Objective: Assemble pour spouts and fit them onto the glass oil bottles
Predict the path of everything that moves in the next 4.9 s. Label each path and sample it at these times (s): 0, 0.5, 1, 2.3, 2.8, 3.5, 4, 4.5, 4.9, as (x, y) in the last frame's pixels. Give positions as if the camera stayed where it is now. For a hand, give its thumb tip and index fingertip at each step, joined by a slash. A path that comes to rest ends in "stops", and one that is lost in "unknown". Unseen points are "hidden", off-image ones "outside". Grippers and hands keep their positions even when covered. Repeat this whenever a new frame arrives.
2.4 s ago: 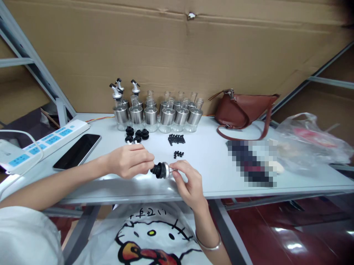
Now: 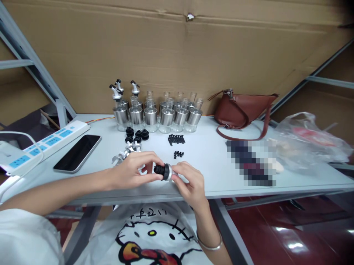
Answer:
silver pour spout body: (170, 172) (169, 178) (171, 185) (169, 174) (164, 173) (165, 175) (164, 184) (164, 187) (171, 181)
black ribbed stopper: (162, 171) (162, 179) (165, 185) (161, 174) (157, 173) (159, 176) (158, 184) (161, 187) (167, 173)
left hand: (161, 174)/(163, 168) (163, 181)/(158, 180) (167, 184)/(160, 184) (162, 178)/(167, 174) (157, 175)/(159, 172) (158, 177)/(160, 180) (159, 186)/(155, 190) (158, 190)/(159, 197) (161, 194)/(160, 174)
right hand: (171, 174)/(166, 173) (173, 180)/(168, 181) (173, 178)/(177, 191) (170, 172)/(172, 184) (166, 174)/(166, 183) (166, 173)/(170, 187) (164, 186)/(171, 197) (163, 185)/(172, 199) (173, 172)/(166, 189)

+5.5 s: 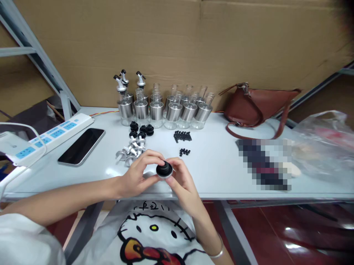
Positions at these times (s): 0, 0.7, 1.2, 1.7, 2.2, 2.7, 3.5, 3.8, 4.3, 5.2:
silver pour spout body: (165, 176) (164, 177) (170, 183) (172, 188) (171, 189) (169, 188) (166, 185) (166, 185) (167, 187) (165, 177)
black ribbed stopper: (164, 169) (164, 170) (171, 173) (172, 179) (171, 180) (169, 179) (166, 176) (167, 176) (168, 178) hidden
left hand: (162, 175)/(165, 166) (165, 177)/(165, 167) (166, 180)/(173, 168) (166, 192)/(170, 177) (166, 191)/(169, 178) (167, 196)/(168, 176) (166, 196)/(166, 173) (166, 190)/(165, 174) (168, 191)/(164, 178) (166, 171)/(165, 170)
right hand: (166, 175)/(164, 166) (165, 180)/(165, 167) (173, 182)/(173, 168) (164, 195)/(176, 175) (163, 193)/(174, 176) (163, 197)/(171, 175) (166, 188)/(169, 172) (165, 188)/(170, 173) (167, 191)/(169, 177) (163, 187)/(158, 165)

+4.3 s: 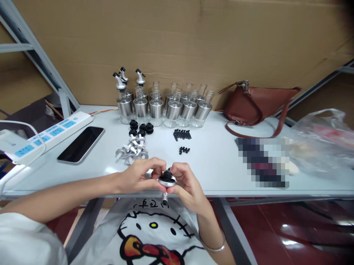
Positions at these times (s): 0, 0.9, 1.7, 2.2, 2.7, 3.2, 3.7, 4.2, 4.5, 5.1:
silver pour spout body: (166, 184) (165, 175) (183, 156) (181, 158) (185, 158) (182, 162) (182, 164) (181, 166) stops
black spout lever cap: (175, 135) (175, 135) (175, 135) (174, 137) (169, 156) (174, 162) (176, 165) (175, 167) stops
left hand: (168, 188)/(164, 175) (166, 169)/(165, 167) (169, 131)/(170, 132) (171, 132)/(171, 134) (166, 149)/(161, 148) (176, 156)/(171, 155) (177, 157)/(171, 158) (175, 158)/(169, 160) (177, 159)/(170, 161) (178, 160)/(169, 161)
right hand: (166, 188)/(169, 174) (163, 185)/(158, 162) (180, 159)/(181, 148) (176, 162)/(179, 153) (179, 162)/(179, 154) (173, 163)/(176, 160) (173, 163)/(176, 160) (171, 164)/(173, 165) stops

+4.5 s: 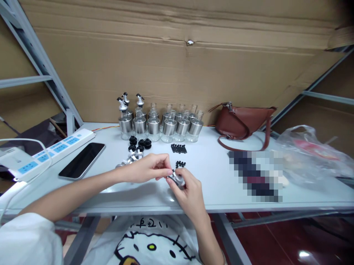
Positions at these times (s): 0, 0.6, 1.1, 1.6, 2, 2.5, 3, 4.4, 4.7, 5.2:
silver pour spout body: (179, 180) (179, 181) (179, 182) (179, 182) (179, 183) (181, 188) (180, 191) stops
black spout lever cap: (171, 178) (172, 180) (172, 180) (172, 181) (172, 181) (173, 185) stops
left hand: (173, 172)/(166, 174) (174, 174)/(166, 175) (174, 174)/(167, 175) (173, 174)/(166, 174) (175, 175)/(167, 176) (176, 178)/(167, 178) (176, 180)/(168, 180) (180, 181)/(168, 181) stops
right hand: (169, 177)/(172, 178) (168, 178)/(171, 179) (168, 178)/(172, 180) (169, 179)/(171, 182) (170, 179)/(173, 182) (169, 183)/(175, 189) (170, 184)/(174, 193) (171, 185)/(176, 195) (173, 183)/(177, 194) (171, 183)/(178, 192)

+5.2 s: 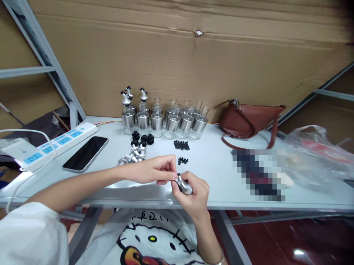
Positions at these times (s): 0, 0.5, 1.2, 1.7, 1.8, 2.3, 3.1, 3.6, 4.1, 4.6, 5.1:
silver pour spout body: (185, 187) (185, 190) (186, 189) (185, 190) (186, 190) (185, 189) (188, 191) (188, 198) (188, 189) (201, 186) (207, 170)
black spout lever cap: (178, 182) (178, 184) (178, 184) (178, 185) (178, 185) (178, 185) (179, 184) (180, 191) (181, 182) (195, 181) (215, 163)
glass oil bottle with steel sleeve: (143, 121) (143, 121) (143, 121) (143, 121) (143, 121) (143, 121) (143, 121) (143, 121) (143, 121) (143, 122) (141, 104)
left hand: (182, 177)/(172, 176) (184, 178)/(172, 178) (184, 178)/(173, 178) (183, 178)/(172, 178) (183, 180)/(172, 179) (183, 180)/(171, 180) (177, 186)/(176, 181) (178, 192)/(169, 187) (176, 171)/(170, 165) (144, 108)/(144, 102) (137, 83)/(130, 76)
right hand: (174, 179)/(181, 188) (174, 181)/(181, 193) (175, 181)/(181, 192) (174, 181)/(182, 194) (174, 181)/(182, 194) (173, 183)/(183, 194) (175, 183)/(180, 192) (175, 192)/(181, 201) (178, 180)/(175, 177) (199, 188)/(207, 171) (199, 177)/(203, 167)

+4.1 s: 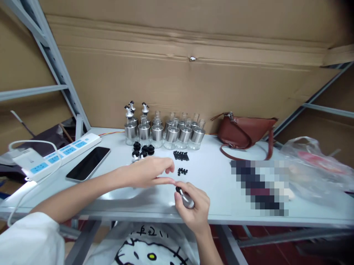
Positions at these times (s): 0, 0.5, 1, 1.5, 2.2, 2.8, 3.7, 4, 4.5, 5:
silver pour spout body: (187, 199) (199, 196) (204, 180) (192, 175) (176, 161) (177, 163) (177, 165) (177, 166) (177, 170) (177, 175)
black ribbed stopper: hidden hidden (201, 187) (189, 181) (173, 170) (174, 173) (174, 175) (175, 177) hidden hidden
black spout lever cap: (180, 192) (193, 191) (212, 173) (198, 166) (181, 151) (181, 151) (179, 151) (180, 152) (181, 157) (179, 166)
glass oil bottle with steel sleeve: (144, 132) (144, 133) (143, 119) (162, 190) (164, 188) (163, 193) (164, 195) (164, 196) (164, 197) (165, 200)
left hand: (175, 181)/(170, 175) (146, 121)/(146, 115) (140, 101)/(135, 95) (174, 167)/(166, 152) (177, 184)/(167, 158) (173, 189)/(176, 164) (171, 190)/(173, 169) (170, 191)/(173, 171) (171, 190)/(175, 173) (172, 193)/(179, 180)
right hand: (178, 191)/(174, 187) (197, 199)/(204, 181) (197, 187)/(200, 177) (189, 186)/(190, 172) (177, 176)/(176, 163) (175, 181)/(174, 165) (177, 181)/(171, 168) (178, 181)/(172, 170) (178, 181)/(172, 174) (180, 186)/(173, 181)

